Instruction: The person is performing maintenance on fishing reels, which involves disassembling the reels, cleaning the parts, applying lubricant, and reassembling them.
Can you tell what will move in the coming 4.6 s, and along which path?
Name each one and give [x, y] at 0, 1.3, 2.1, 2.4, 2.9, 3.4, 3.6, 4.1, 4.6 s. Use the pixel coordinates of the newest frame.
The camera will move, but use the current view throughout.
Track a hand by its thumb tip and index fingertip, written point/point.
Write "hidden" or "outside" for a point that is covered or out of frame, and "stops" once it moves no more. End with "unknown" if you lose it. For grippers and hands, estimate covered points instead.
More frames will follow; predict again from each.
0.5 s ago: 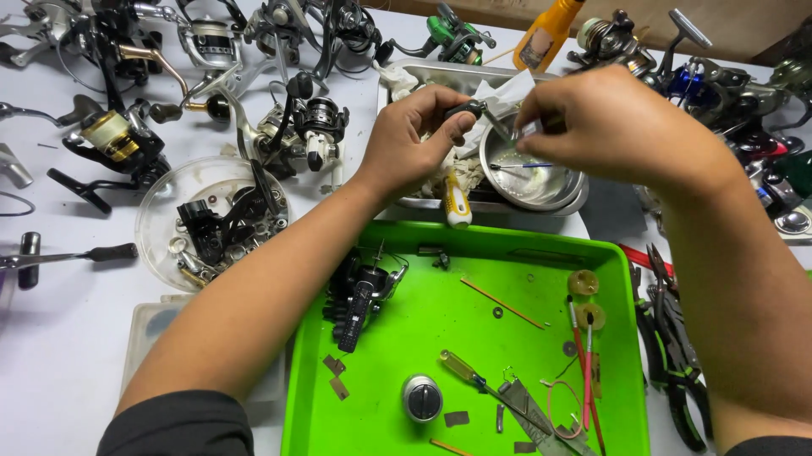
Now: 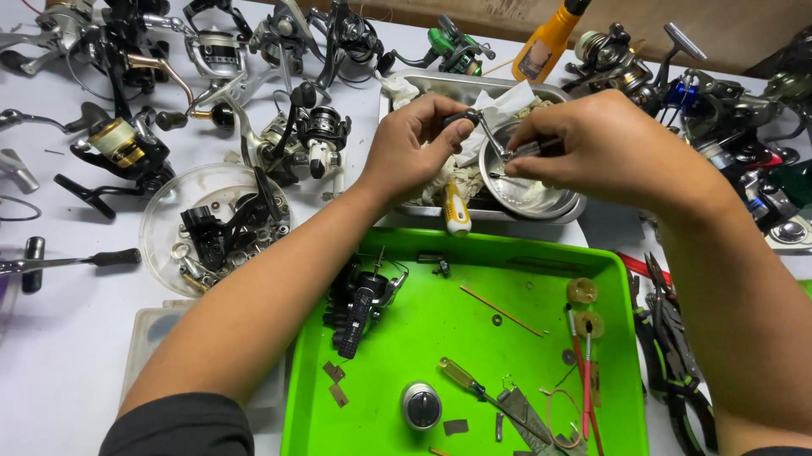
metal reel crank handle with dark knob: [490, 136] [498, 106] [493, 126] [490, 120] [490, 119] [516, 110] [517, 119] [512, 131] [521, 141]
left hand: [469, 128]/[470, 118] [480, 150]/[484, 139] [472, 137]/[476, 129] [465, 117]/[465, 104] [464, 112]/[462, 105] [488, 121]/[486, 116] [494, 107]/[499, 100] [492, 107]/[492, 102] [493, 127]/[488, 128]
right hand: [511, 173]/[519, 155] [517, 95]/[527, 86] [507, 138]/[512, 116] [507, 139]/[507, 127] [507, 141]/[509, 126] [536, 118]/[551, 103] [529, 157]/[537, 143] [530, 174]/[534, 151] [550, 174]/[559, 149]

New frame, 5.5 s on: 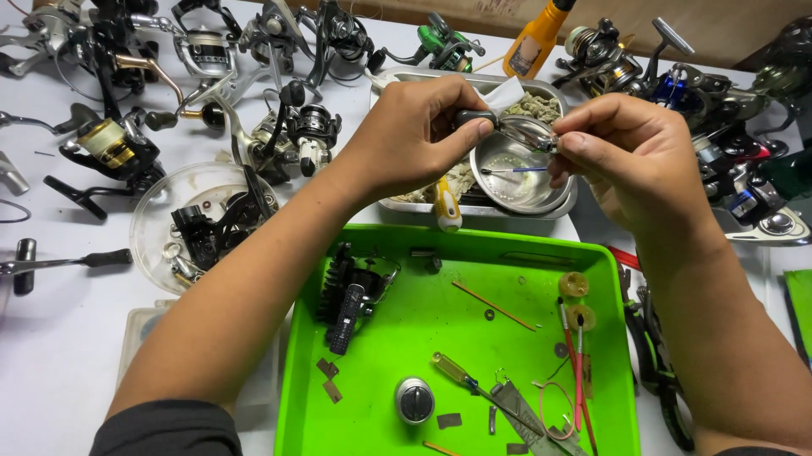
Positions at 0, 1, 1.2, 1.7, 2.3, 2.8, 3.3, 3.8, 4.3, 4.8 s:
metal reel crank handle with dark knob: [523, 132] [515, 117] [513, 136] [514, 106] [519, 125] [520, 118] [518, 102] [512, 95] [481, 110] [429, 88]
left hand: [486, 127]/[480, 128] [493, 140]/[493, 140] [485, 127]/[480, 127] [490, 132]/[488, 131] [484, 141]/[486, 138] [484, 132]/[483, 122] [481, 125]/[475, 112] [477, 127]/[478, 115] [449, 84]/[463, 74] [408, 52]/[417, 32]
right hand: [566, 142]/[560, 129] [542, 119]/[556, 98] [534, 166]/[547, 143] [539, 107]/[560, 79] [560, 140]/[579, 125] [544, 125]/[566, 106] [551, 109]/[567, 87] [549, 71]/[566, 61] [497, 159]/[512, 132] [476, 138]/[471, 126]

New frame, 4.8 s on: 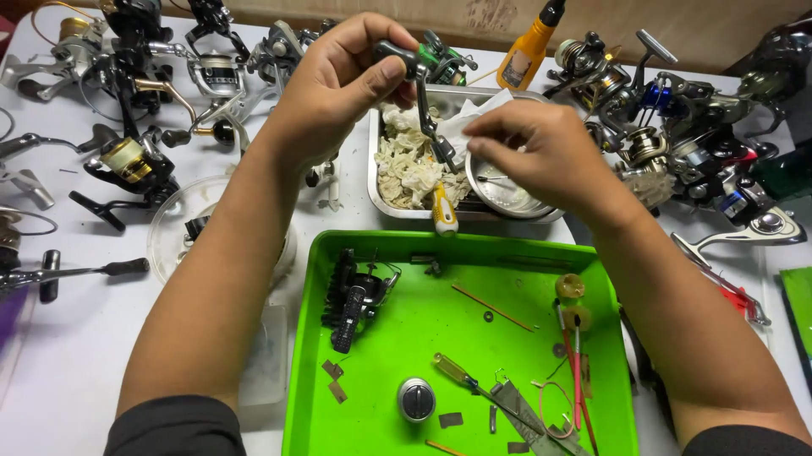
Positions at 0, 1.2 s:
metal reel crank handle with dark knob: [422, 101] [440, 119]
white tissue: [472, 119] [499, 128]
left hand: [402, 70]/[411, 51] [418, 78]/[436, 73]
right hand: [470, 146]/[464, 135] [484, 86]/[509, 87]

